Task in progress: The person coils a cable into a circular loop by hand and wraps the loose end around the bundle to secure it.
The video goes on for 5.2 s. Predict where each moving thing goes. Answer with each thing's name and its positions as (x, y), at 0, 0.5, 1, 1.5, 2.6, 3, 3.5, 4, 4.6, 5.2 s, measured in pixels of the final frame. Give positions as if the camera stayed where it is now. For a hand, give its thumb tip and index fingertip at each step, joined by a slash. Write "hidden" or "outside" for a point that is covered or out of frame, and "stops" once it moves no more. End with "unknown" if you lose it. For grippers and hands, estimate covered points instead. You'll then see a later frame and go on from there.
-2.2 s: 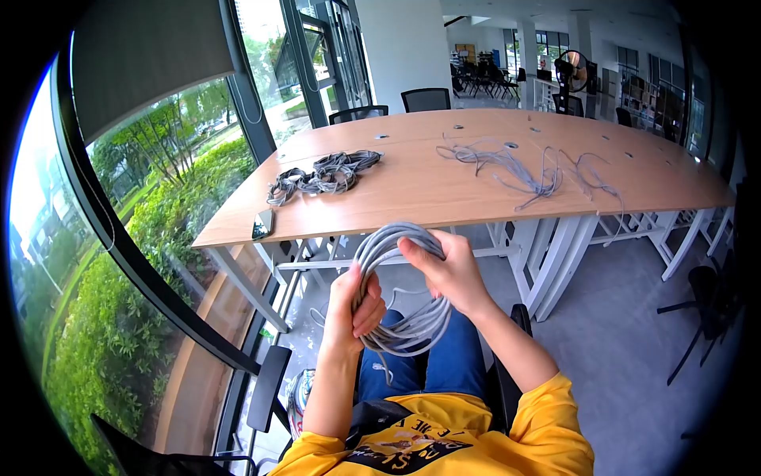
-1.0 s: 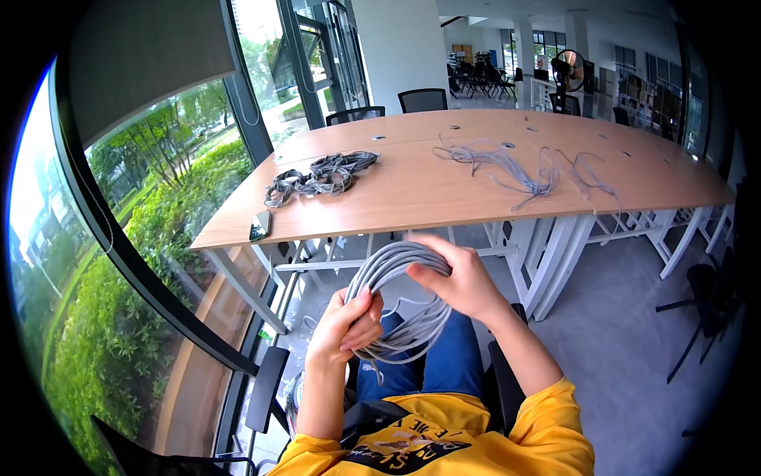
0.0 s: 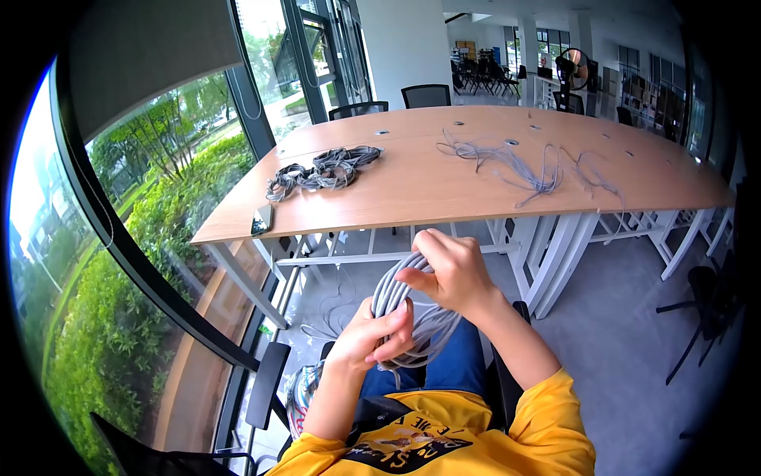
coiled gray cable: (416, 309) (405, 318) (404, 333) (404, 342) (392, 338) (388, 312) (367, 293) (388, 290) (393, 285) (342, 272)
left hand: (401, 301)/(407, 330) (371, 318)/(374, 344) (382, 339)/(378, 358) (375, 341)/(374, 359) (360, 339)/(363, 357) (353, 307)/(367, 340) (300, 277)/(321, 309) (324, 281)/(347, 317) (338, 279)/(359, 313) (262, 273)/(293, 225)
right hand: (390, 284)/(427, 257) (399, 303)/(411, 265) (394, 319)/(416, 289) (394, 320)/(417, 296) (379, 320)/(402, 289) (375, 285)/(407, 262) (404, 288)/(385, 286) (414, 262)/(428, 290) (418, 260)/(429, 295) (421, 258)/(391, 287)

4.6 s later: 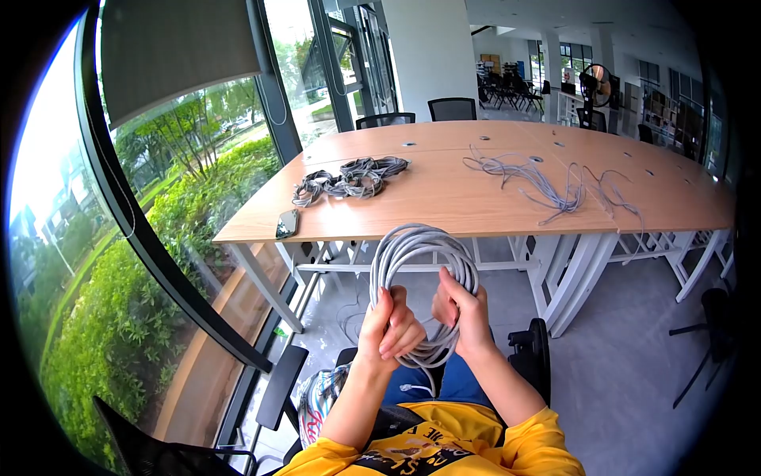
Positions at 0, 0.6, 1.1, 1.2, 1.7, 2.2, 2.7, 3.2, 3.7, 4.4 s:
coiled gray cable: (423, 295) (374, 280) (311, 261) (314, 260) (341, 260) (341, 259) (364, 261) (334, 255) (420, 262) (379, 269)
left hand: (371, 286)/(390, 320) (296, 276)/(331, 231) (255, 261)/(266, 221) (269, 258)/(276, 222) (387, 258)/(378, 235) (395, 256)/(400, 279) (419, 272)/(410, 290) (379, 251)/(379, 282) (428, 282)/(431, 311) (337, 281)/(346, 288)
right hand: (448, 272)/(457, 306) (450, 270)/(418, 298) (427, 305)/(425, 301) (429, 306)/(428, 297) (421, 324)/(414, 315) (411, 320)/(417, 319) (420, 311)/(431, 294) (429, 313)/(434, 325) (439, 251)/(477, 264) (464, 250)/(471, 261)

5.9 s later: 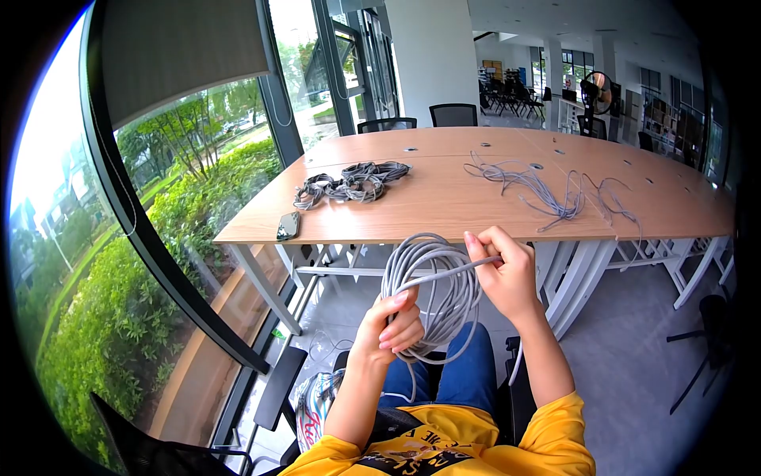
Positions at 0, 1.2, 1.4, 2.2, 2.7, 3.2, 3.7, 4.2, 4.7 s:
left hand: (398, 291)/(398, 308) (413, 286)/(419, 311) (408, 283)/(414, 313) (386, 299)/(404, 340) (380, 288)/(396, 330) (388, 281)/(404, 309) (386, 280)/(401, 312) (397, 289)/(413, 316) (399, 292)/(413, 317)
right hand: (470, 237)/(481, 255) (450, 259)/(464, 269) (448, 263)/(464, 275) (451, 263)/(473, 255) (445, 278)/(441, 261) (445, 270)/(449, 261) (444, 267)/(448, 278) (449, 269)/(456, 279) (448, 276)/(444, 287)

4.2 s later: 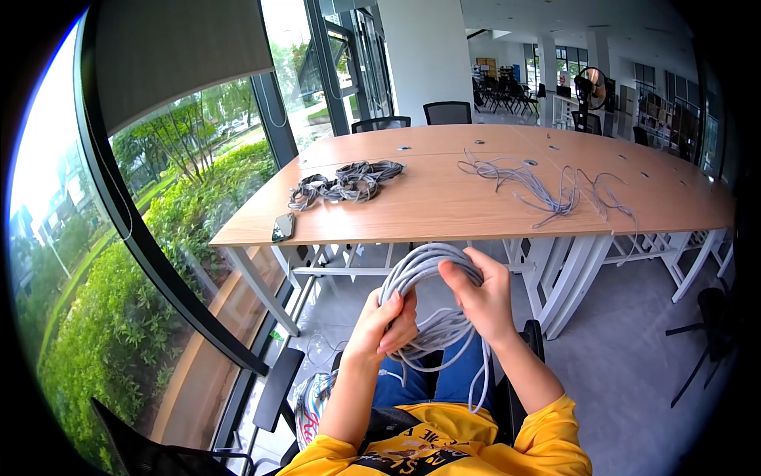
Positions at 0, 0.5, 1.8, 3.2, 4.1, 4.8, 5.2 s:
coiled gray cable: (429, 302) (429, 306) (430, 307) (429, 307) (433, 309) (365, 290) (321, 275)
left hand: (389, 288)/(406, 315) (391, 291)/(406, 316) (412, 288)/(413, 313) (415, 289)/(415, 314) (415, 293)/(417, 317) (293, 270)/(307, 295) (263, 270)/(280, 277)
right hand: (440, 267)/(448, 277) (439, 274)/(437, 285) (446, 271)/(448, 291) (451, 264)/(449, 291) (457, 256)/(454, 286) (456, 270)/(423, 291) (450, 335)/(423, 324)

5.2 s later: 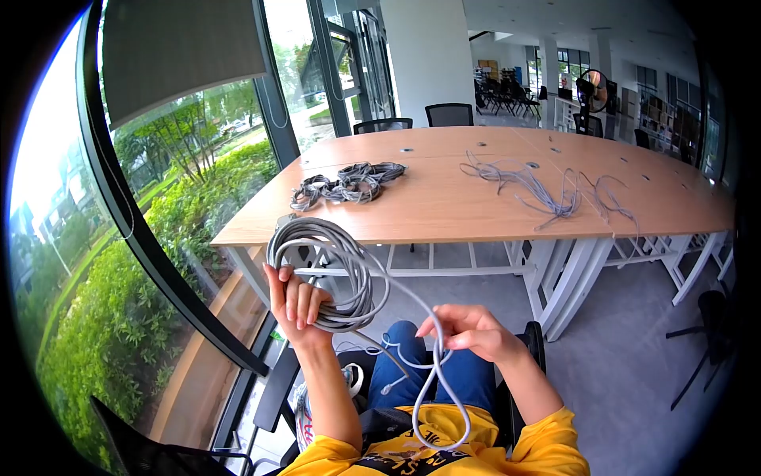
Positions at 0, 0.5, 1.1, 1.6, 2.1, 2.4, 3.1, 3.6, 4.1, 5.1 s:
coiled gray cable: (325, 275) (339, 280) (295, 281) (331, 289) (380, 291) (388, 294) (393, 305) (326, 277) (336, 271) (363, 275)
left hand: (266, 270)/(283, 277) (291, 266)/(308, 274) (236, 280)/(250, 287) (282, 271)/(296, 282) (351, 274)/(369, 290) (353, 275)/(371, 298) (322, 291)/(338, 331) (265, 283)/(292, 300) (343, 266)/(364, 292) (298, 277)/(324, 299)
right hand: (453, 335)/(426, 325) (506, 251)/(481, 263) (533, 235)/(522, 236) (516, 257)/(522, 249) (427, 293)/(430, 283) (459, 277)/(458, 281) (471, 268)/(472, 291) (422, 317)/(415, 308) (415, 337)/(421, 329) (424, 313)/(420, 307)

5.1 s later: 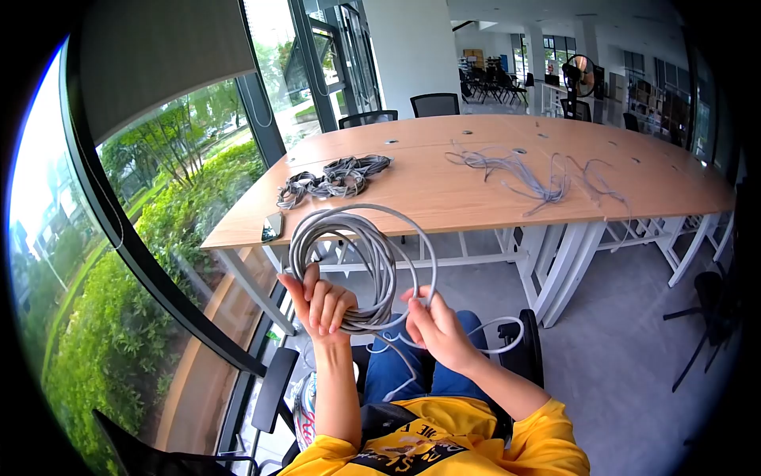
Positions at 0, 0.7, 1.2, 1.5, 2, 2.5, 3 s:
coiled gray cable: (345, 271) (350, 277) (359, 282) (394, 297) (406, 295) (394, 271) (394, 277)
left hand: (280, 276)/(306, 297) (295, 277)/(315, 290) (317, 275)/(329, 295) (343, 280)/(349, 308) (352, 280)/(351, 300) (329, 268)/(346, 297) (361, 281)/(365, 305)
right hand: (409, 307)/(406, 301) (411, 304)/(405, 302) (443, 269)/(456, 246) (404, 281)/(438, 223) (420, 270)/(429, 287) (418, 268)/(414, 258) (411, 256)/(430, 278)

